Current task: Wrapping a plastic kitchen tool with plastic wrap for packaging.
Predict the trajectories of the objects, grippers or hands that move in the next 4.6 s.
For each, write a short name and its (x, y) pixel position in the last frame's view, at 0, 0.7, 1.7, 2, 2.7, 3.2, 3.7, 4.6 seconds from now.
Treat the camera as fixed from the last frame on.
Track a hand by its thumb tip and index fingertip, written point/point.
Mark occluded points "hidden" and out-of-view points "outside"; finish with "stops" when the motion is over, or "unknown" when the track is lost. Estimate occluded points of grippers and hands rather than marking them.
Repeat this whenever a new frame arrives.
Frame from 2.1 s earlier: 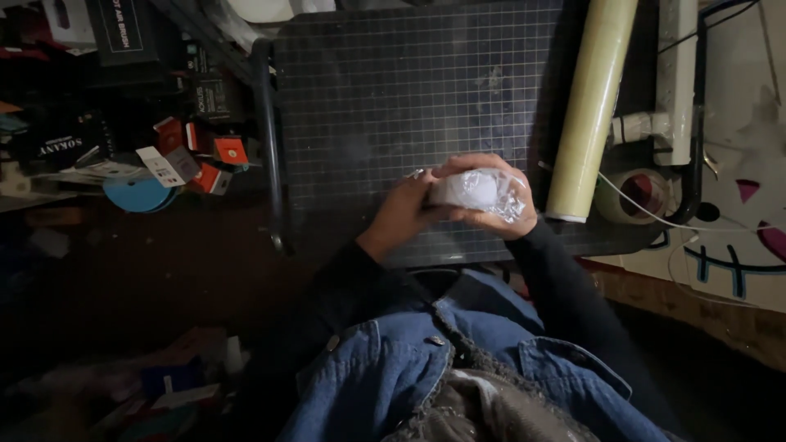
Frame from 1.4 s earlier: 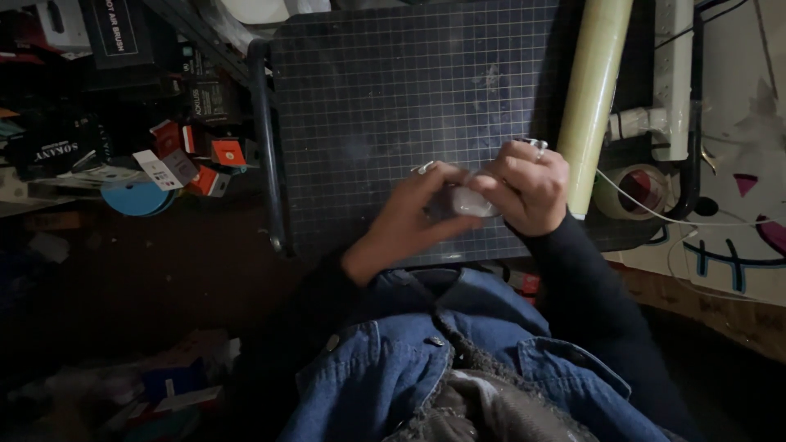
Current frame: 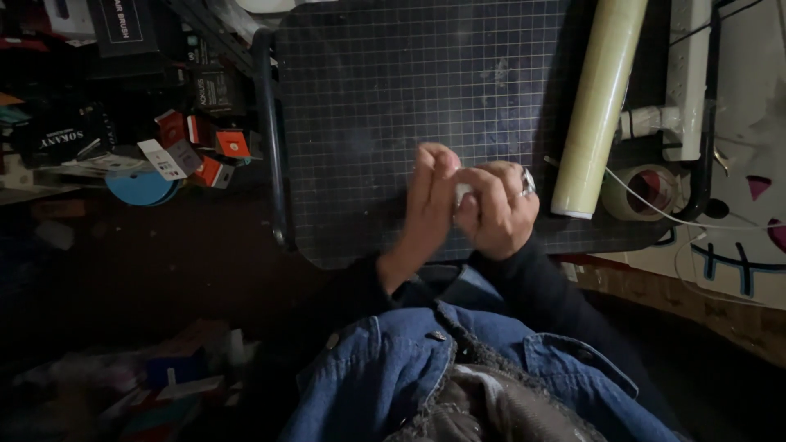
white oblong plastic kitchen tool in cling film: (462, 192) (483, 184) (365, 168) (392, 187) (476, 174) (474, 146) (452, 137) (450, 128)
left hand: (444, 158)/(460, 169) (502, 217)/(489, 161) (290, 159)/(292, 131) (365, 188)/(354, 163) (417, 203)/(419, 204) (430, 187)/(428, 187) (436, 194)/(413, 173) (451, 202)/(421, 155)
right hand: (467, 195)/(461, 169) (517, 179)/(500, 152) (415, 172)/(411, 170) (428, 165)/(446, 165) (563, 80)/(526, 86) (547, 68)/(536, 35) (478, 52)/(465, 60) (403, 116)/(438, 69)

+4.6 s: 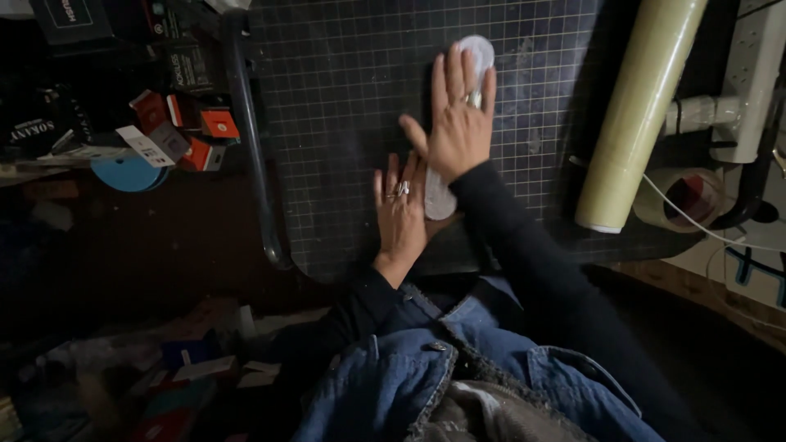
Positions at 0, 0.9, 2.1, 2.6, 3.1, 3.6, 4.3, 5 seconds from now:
white oblong plastic kitchen tool in cling film: (457, 128) (465, 153) (443, 155) (448, 162) (428, 160) (412, 151) (414, 146) (415, 155)
left hand: (458, 209)/(423, 158) (460, 215)/(441, 164) (439, 208)/(417, 169) (437, 208)/(415, 169) (439, 209)/(396, 171) (433, 209)/(396, 165) stops
right hand: (402, 115)/(444, 56) (470, 231)/(482, 184) (408, 241)/(423, 159) (430, 201)/(452, 129) (461, 116)/(488, 62) (362, 156)/(345, 78) (384, 20)/outside (365, 143)/(346, 61)

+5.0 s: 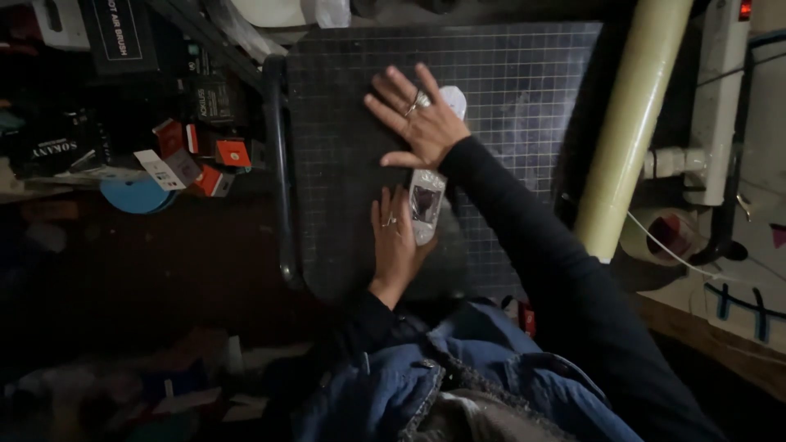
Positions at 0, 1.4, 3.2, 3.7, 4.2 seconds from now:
white oblong plastic kitchen tool in cling film: (436, 166) (434, 196) (494, 236) stops
left hand: (433, 236)/(407, 192) (431, 253)/(402, 207) (401, 247)/(384, 204) (356, 282)/(360, 278) (353, 313)/(358, 303)
right hand: (381, 165)/(368, 96) (342, 258)/(314, 202) (467, 232)/(487, 199) (573, 255)/(570, 267) (411, 349)/(395, 353)

